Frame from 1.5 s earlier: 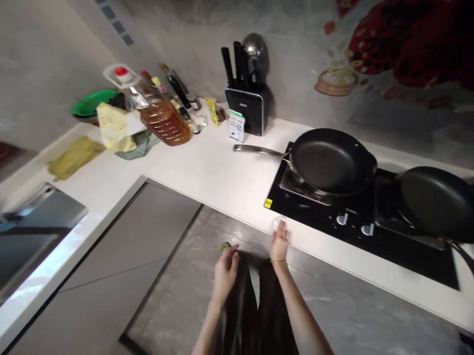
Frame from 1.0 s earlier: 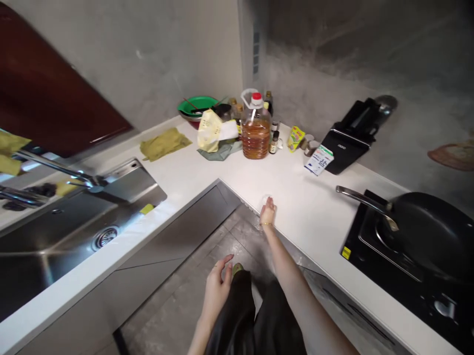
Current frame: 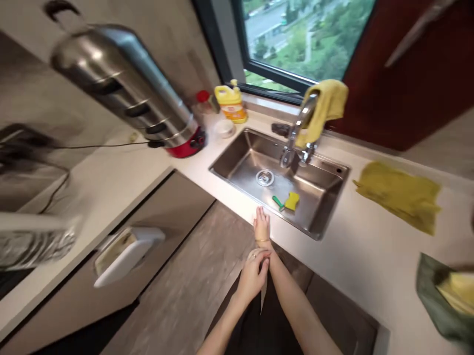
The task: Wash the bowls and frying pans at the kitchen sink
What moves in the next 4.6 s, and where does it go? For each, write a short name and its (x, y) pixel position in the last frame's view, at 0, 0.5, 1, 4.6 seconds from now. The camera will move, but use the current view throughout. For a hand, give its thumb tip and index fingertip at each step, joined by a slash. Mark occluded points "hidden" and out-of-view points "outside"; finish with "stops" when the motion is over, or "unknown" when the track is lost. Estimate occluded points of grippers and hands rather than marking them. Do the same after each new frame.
crumpled white paper towel: (333, 249) (302, 223) (277, 201) (88, 247)
left hand: (266, 259)/(272, 253) (198, 225)/(204, 220) (189, 200)/(195, 197) (84, 253)/(81, 249)
right hand: (260, 219)/(259, 207) (210, 195)/(206, 185) (279, 211)/(280, 202) (103, 243)/(108, 232)

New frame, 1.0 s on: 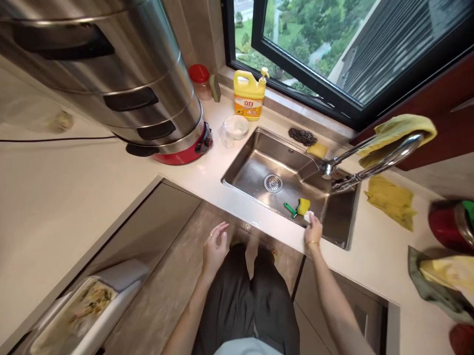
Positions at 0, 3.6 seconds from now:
crumpled white paper towel: (308, 216) (36, 345)
left hand: (224, 233)/(228, 227) outside
right hand: (310, 225)/(307, 215) (71, 326)/(72, 303)

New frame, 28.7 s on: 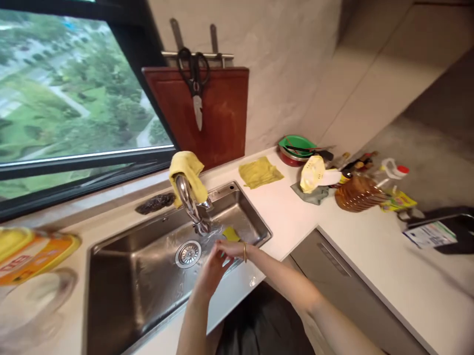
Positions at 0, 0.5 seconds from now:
right hand: (217, 237)/(216, 241) (268, 224)/(269, 222)

